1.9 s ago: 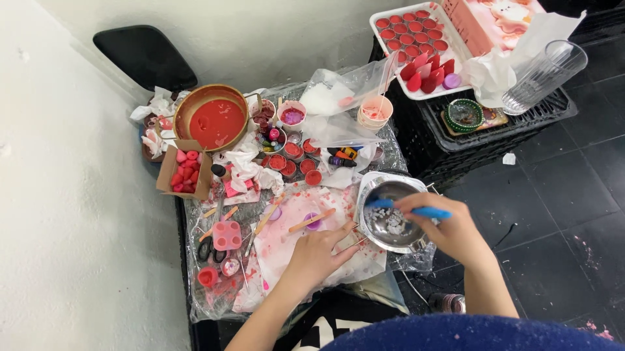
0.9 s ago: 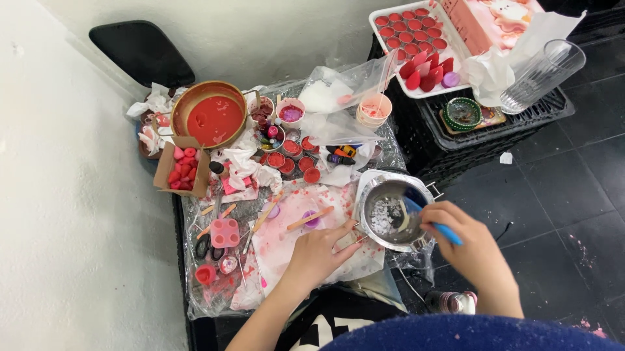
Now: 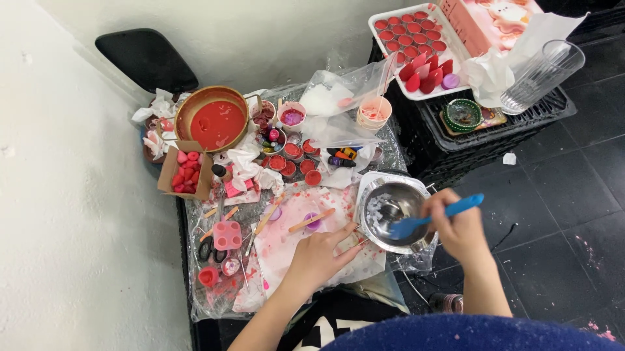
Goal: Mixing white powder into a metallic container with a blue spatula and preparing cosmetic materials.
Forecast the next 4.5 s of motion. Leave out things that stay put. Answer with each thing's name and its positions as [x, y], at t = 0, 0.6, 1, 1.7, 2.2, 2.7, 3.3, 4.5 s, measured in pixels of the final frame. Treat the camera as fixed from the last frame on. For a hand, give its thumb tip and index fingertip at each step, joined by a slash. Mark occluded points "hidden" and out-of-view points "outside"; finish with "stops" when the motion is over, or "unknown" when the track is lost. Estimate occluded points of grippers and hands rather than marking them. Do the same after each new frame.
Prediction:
blue spatula: [436, 214] [446, 199] [417, 212] [435, 227] [436, 209] [443, 200] [427, 203] [427, 212]
right hand: [427, 206]/[422, 214] [436, 197]/[433, 199] [416, 210]/[411, 206] [427, 218]/[423, 222] [440, 196]/[428, 201] [437, 191]/[429, 200] [419, 213]/[414, 205] [425, 201]/[421, 204]

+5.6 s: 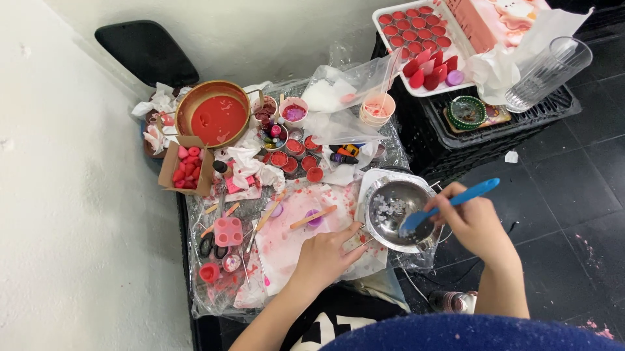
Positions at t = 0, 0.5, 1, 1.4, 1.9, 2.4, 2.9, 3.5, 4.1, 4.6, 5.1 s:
blue spatula: [449, 204] [439, 207] [445, 198] [418, 207] [440, 221] [439, 207] [453, 206] stops
metal melting pot with wire handle: [401, 213] [401, 213] [403, 214] [403, 215] [403, 215] [403, 216] [416, 214] [420, 207] stops
small red silicone mold: [209, 272] [209, 272] [209, 272] [209, 272] [209, 272] [209, 272] [209, 272] [209, 272] [227, 267] [248, 264] [233, 263]
left hand: [365, 251]/[360, 224] [363, 251]/[359, 224] [363, 252]/[359, 225] [365, 252]/[360, 224] [365, 251]/[359, 224] [366, 252]/[360, 226] [373, 259]/[361, 218] [228, 279]/[197, 268] [243, 270]/[224, 252] [267, 266]/[244, 251] [252, 261]/[228, 251]
right hand: [432, 204]/[429, 209] [423, 208]/[419, 212] [433, 199]/[429, 192] [407, 216]/[401, 212] [425, 220]/[424, 219] [433, 200]/[434, 199] [438, 199]/[435, 202] [452, 196]/[449, 203] stops

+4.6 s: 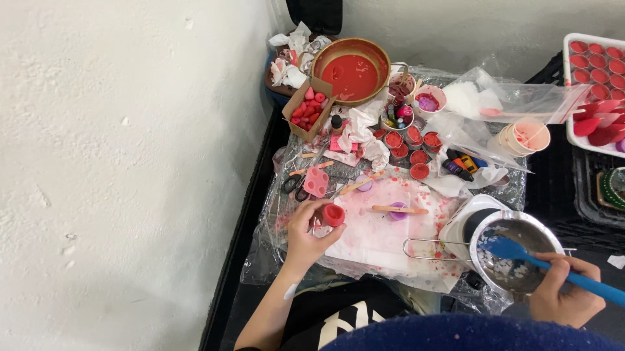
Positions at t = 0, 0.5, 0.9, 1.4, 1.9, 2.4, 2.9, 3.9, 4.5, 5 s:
small red silicone mold: [332, 215] [316, 207] [290, 208] stops
left hand: [343, 226]/[331, 202] [328, 216]/[313, 197] [301, 213]/[283, 199] [289, 220]/[288, 209] [282, 224]/[285, 207] [285, 214]/[284, 209] [283, 214]/[279, 211] [286, 205]/[282, 205] [286, 199]/[287, 193] [291, 210]/[291, 204]

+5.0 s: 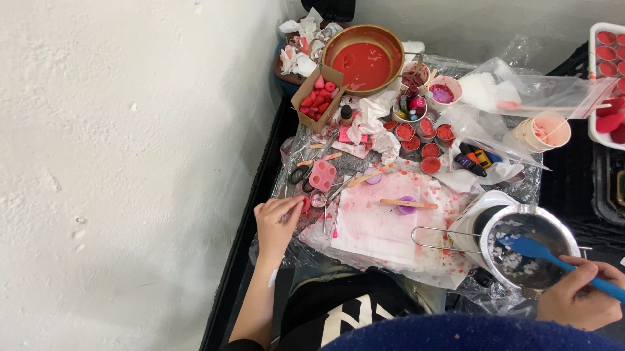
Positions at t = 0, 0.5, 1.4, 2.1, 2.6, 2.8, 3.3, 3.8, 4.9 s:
blue spatula: [567, 266] [566, 264] [567, 266] [570, 313] [592, 314] [577, 295] [584, 299] [567, 281] [573, 256]
metal melting pot with wire handle: [529, 249] [529, 249] [529, 249] [529, 249] [529, 249] [529, 249] [522, 246] [513, 248] [512, 246]
left hand: [301, 204]/[300, 198] [302, 215]/[302, 207] [307, 176]/[306, 171] [438, 106]/[438, 98] [444, 106]/[454, 85] [476, 194]/[486, 151] [452, 261]/[464, 232] [449, 262]/[455, 233] [453, 260]/[453, 231]
right hand: [593, 274]/[579, 272] [589, 274]/[569, 270] [590, 269]/[583, 268] [585, 308]/[579, 310] [613, 305]/[624, 312] [618, 301]/[616, 302] [600, 283]/[583, 286] [579, 263]/[562, 269] [562, 246]/[568, 245]

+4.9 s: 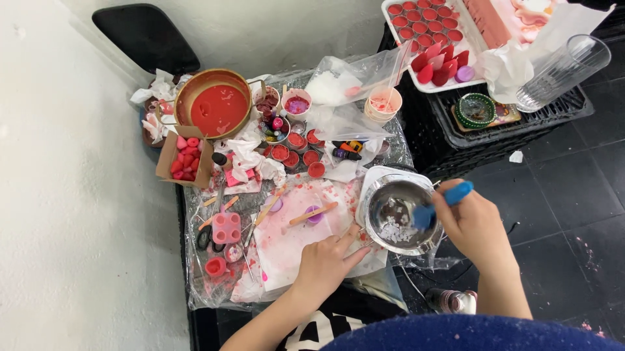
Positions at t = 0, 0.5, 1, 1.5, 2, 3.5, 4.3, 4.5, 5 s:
blue spatula: [442, 203] [439, 223] [442, 205] [448, 210] [447, 213] [450, 223] [446, 214] [470, 214] [460, 222]
metal melting pot with wire handle: [403, 214] [402, 212] [402, 204] [406, 199] [406, 199] [412, 203] stops
left hand: [366, 251]/[356, 224] [366, 250]/[356, 222] [366, 243]/[355, 217] [378, 231]/[364, 196] [390, 262]/[399, 245] [355, 232]/[351, 207] [372, 262]/[368, 233] [375, 261]/[370, 231] [322, 241]/[306, 214]
right hand: [432, 199]/[436, 195] [437, 212]/[433, 211] [448, 195]/[444, 195] [468, 206]/[478, 198] [471, 212]/[472, 211] [473, 216]/[473, 220] [480, 197]/[467, 206] [493, 194]/[475, 215] [491, 208]/[479, 221]

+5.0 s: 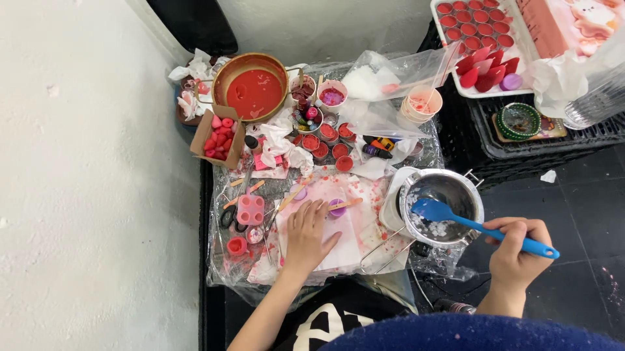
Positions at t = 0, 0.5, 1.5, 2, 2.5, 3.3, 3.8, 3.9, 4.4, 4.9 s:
blue spatula: [483, 229] [481, 227] [481, 226] [481, 226] [483, 226] [478, 223] [488, 235] [488, 236] [489, 242] [487, 220]
left hand: [338, 232]/[325, 203] [338, 221]/[329, 201] [341, 217]/[337, 199] [344, 225]/[340, 197] [344, 227]/[337, 201] [338, 233]/[338, 203] [334, 224]/[329, 203] [335, 221]/[329, 202] [335, 223]/[330, 203] [397, 284]/[389, 230]
right hand: [519, 218]/[504, 231] [517, 219]/[503, 231] [519, 218]/[504, 230] [517, 218]/[504, 229] [520, 217]/[506, 230] [514, 213]/[510, 220] [523, 228]/[511, 238] [525, 227]/[510, 240] [533, 235]/[517, 241] [507, 216]/[512, 224]

